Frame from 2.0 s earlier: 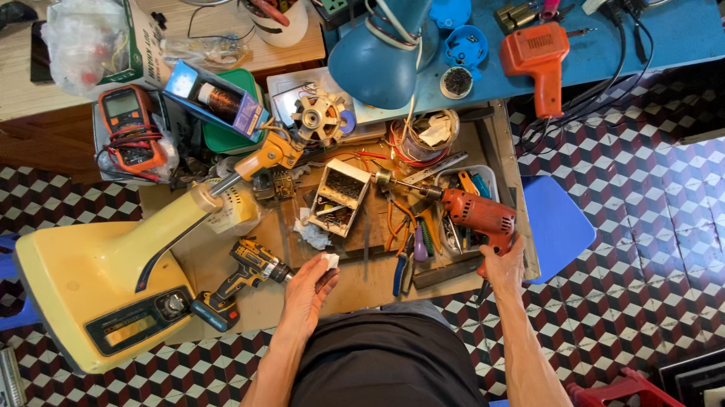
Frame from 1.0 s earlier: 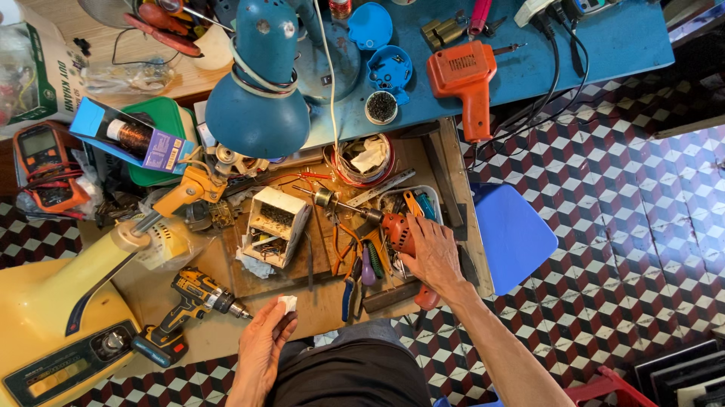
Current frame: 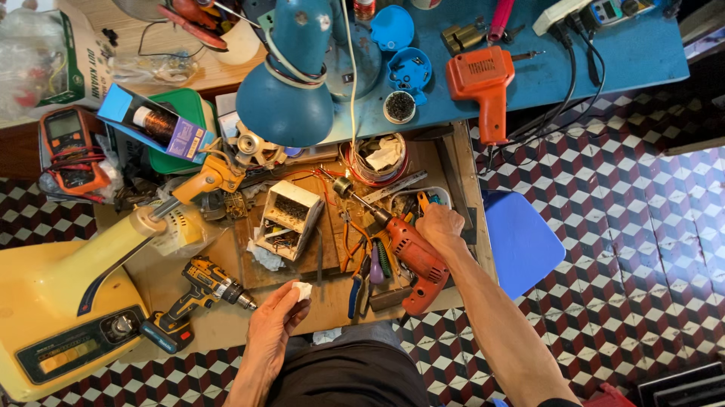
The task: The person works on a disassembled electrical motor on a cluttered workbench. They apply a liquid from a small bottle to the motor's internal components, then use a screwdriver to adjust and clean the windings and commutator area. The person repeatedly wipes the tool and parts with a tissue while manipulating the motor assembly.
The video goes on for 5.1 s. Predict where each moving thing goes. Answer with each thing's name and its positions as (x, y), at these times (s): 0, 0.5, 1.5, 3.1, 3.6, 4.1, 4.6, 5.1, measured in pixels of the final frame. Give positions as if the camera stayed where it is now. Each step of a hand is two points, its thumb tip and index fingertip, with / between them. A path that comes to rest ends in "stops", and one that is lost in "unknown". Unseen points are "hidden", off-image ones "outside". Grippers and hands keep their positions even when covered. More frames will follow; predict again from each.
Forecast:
small white tissue wad: (301, 291) (304, 239) (285, 223) (438, 187) (452, 199) (469, 212) (333, 179) (339, 231)
metal tweezers: hidden (471, 205) (300, 250) (439, 209) (416, 208) (384, 207) (332, 206) (338, 252)
small clear plastic bottle: hidden hidden hidden outside outside outside (152, 190) (310, 332)
yellow bottle cap: hidden hidden hidden outside outside outside (69, 172) (229, 346)
left hand: (294, 291)/(298, 285) (293, 243)/(300, 230) (273, 229)/(281, 208) outside outside outside (143, 182)/(124, 147) (254, 360)/(260, 321)
right hand: (427, 221)/(430, 221) (485, 193)/(467, 185) (300, 268)/(309, 248) (439, 208)/(439, 208) unknown

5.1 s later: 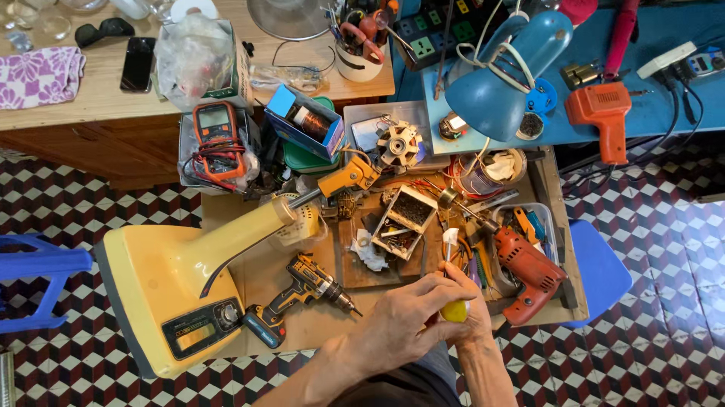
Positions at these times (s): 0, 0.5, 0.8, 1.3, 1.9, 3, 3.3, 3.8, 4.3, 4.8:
small white tissue wad: (450, 236) (464, 252) (460, 249) (462, 249) (466, 256) (510, 252) (553, 246) (572, 229) (492, 215) (490, 211)
metal tweezers: (447, 257) (458, 267) (455, 263) (456, 265) hidden (500, 265) (540, 260) (564, 246) (487, 238) (495, 233)
small clear plastic bottle: (455, 323) (448, 308) (452, 312) (441, 309) (448, 314) (484, 290) (509, 284) (535, 284) (467, 306) (427, 276)
yellow bottle cap: (454, 310) (448, 302) (447, 309) (438, 308) (435, 314) (500, 269) (510, 168) (504, 133) stops
left hand: (463, 329)/(466, 292) (476, 318)/(450, 283) (457, 322)/(453, 291) (459, 322)/(445, 288) (449, 330)/(451, 286) (508, 283)/(501, 256) (510, 178)/(509, 157) (502, 169)/(494, 165) (463, 265)/(490, 306) (409, 249)/(442, 264)
right hand: (452, 266)/(443, 264) (461, 277)/(450, 271) (459, 276)/(448, 269) (455, 275)/(445, 270) (458, 279)/(445, 270) (497, 271)/(489, 268) (539, 269)/(531, 265) (561, 250)/(545, 251) (490, 249)/(479, 253) (502, 248)/(489, 248)

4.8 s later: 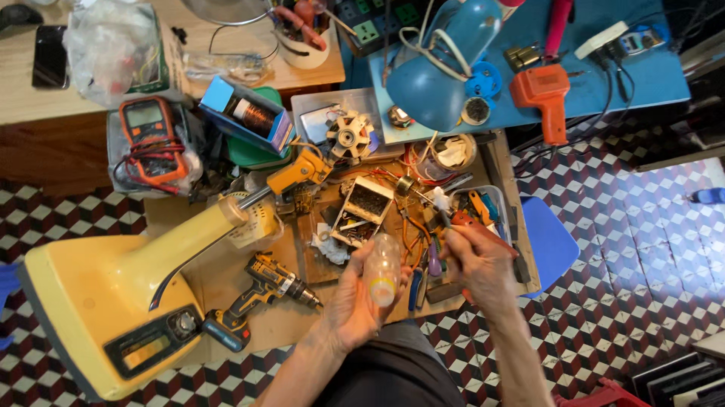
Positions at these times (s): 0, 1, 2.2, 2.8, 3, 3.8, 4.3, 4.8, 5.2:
small white tissue wad: (441, 199) hidden (300, 262) (286, 254) (288, 253) hidden hidden (340, 312) (324, 231)
metal tweezers: (446, 220) hidden (321, 268) (305, 260) (306, 259) hidden hidden (321, 294) (335, 243)
small clear plastic bottle: (382, 269) (386, 205) (312, 251) (296, 247) (296, 247) (298, 252) (301, 258) (300, 253) (290, 247)
left hand: (362, 243)/(397, 255) (375, 200)/(369, 187) (285, 241)/(313, 242) (274, 234)/(301, 233) (273, 234)/(298, 232) (273, 236)/(295, 234) (276, 238)/(299, 240) (276, 240)/(291, 236) (274, 236)/(296, 231)
right hand: (453, 235)/(442, 235) (443, 226)/(456, 234) (330, 272)/(340, 274) (308, 264)/(315, 266) (307, 263)/(316, 266) (309, 266)/(309, 279) (313, 280)/(322, 280) (302, 270)/(299, 290) (337, 247)/(334, 266)

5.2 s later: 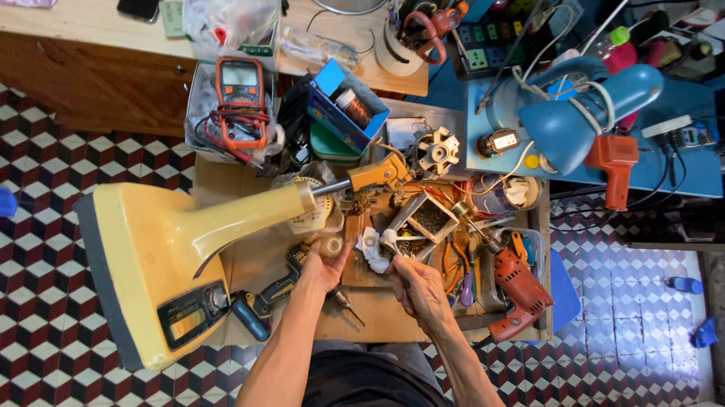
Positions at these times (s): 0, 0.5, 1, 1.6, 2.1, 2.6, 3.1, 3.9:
small white tissue wad: (389, 237) (446, 168) (438, 169) hidden hidden hidden hidden hidden
metal tweezers: (398, 252) (456, 177) (447, 177) hidden hidden hidden hidden hidden
left hand: (317, 228)/(339, 229) (322, 261)/(333, 267) (436, 187)/(422, 125) (436, 187)/(437, 133) (437, 186)/(439, 135) (443, 186)/(439, 138) (447, 191)/(442, 138) (446, 182)/(442, 135)
right hand: (400, 256)/(390, 275) (455, 179)/(451, 205) (450, 175)/(450, 194) (450, 178)/(464, 195) (447, 170)/(444, 187) (461, 186)/(461, 190) (453, 177)/(453, 192) (472, 199)/(466, 171)

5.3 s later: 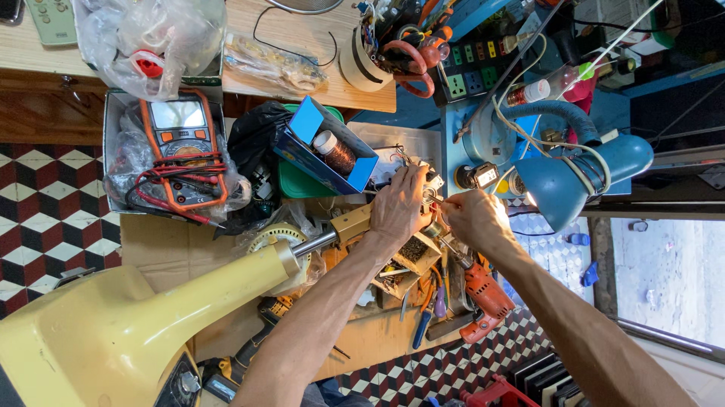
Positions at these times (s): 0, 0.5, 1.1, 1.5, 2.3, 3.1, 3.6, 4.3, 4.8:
right hand: (447, 207)/(446, 215) (454, 218)/(454, 212) (447, 218)/(448, 214) (442, 215)/(446, 217) (441, 215)/(448, 219) (441, 206)/(443, 224) (450, 221)/(446, 207) (442, 203)/(444, 218) (454, 207)/(458, 221)

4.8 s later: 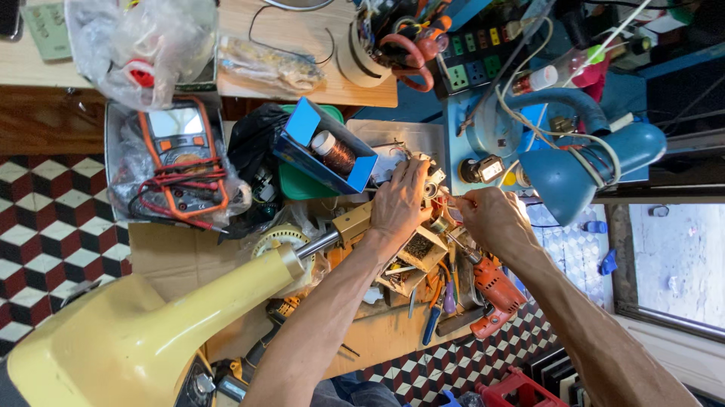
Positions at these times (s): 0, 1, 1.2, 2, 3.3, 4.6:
small white tissue wad: hidden (479, 236) (478, 239) (469, 255) (453, 260) (461, 269)
metal tweezers: hidden (486, 255) (488, 257) (480, 283) (463, 281) (482, 254)
left hand: (432, 208)/(425, 159) (450, 240)/(441, 227) (469, 254)/(461, 244) (464, 258)/(467, 252) (450, 262)/(446, 261) (461, 274)/(452, 271)
right hand: (460, 202)/(464, 216) (491, 275)/(494, 258) (494, 276)/(494, 260) (491, 279)/(470, 282) (481, 294)/(456, 294) (471, 270)/(463, 271)

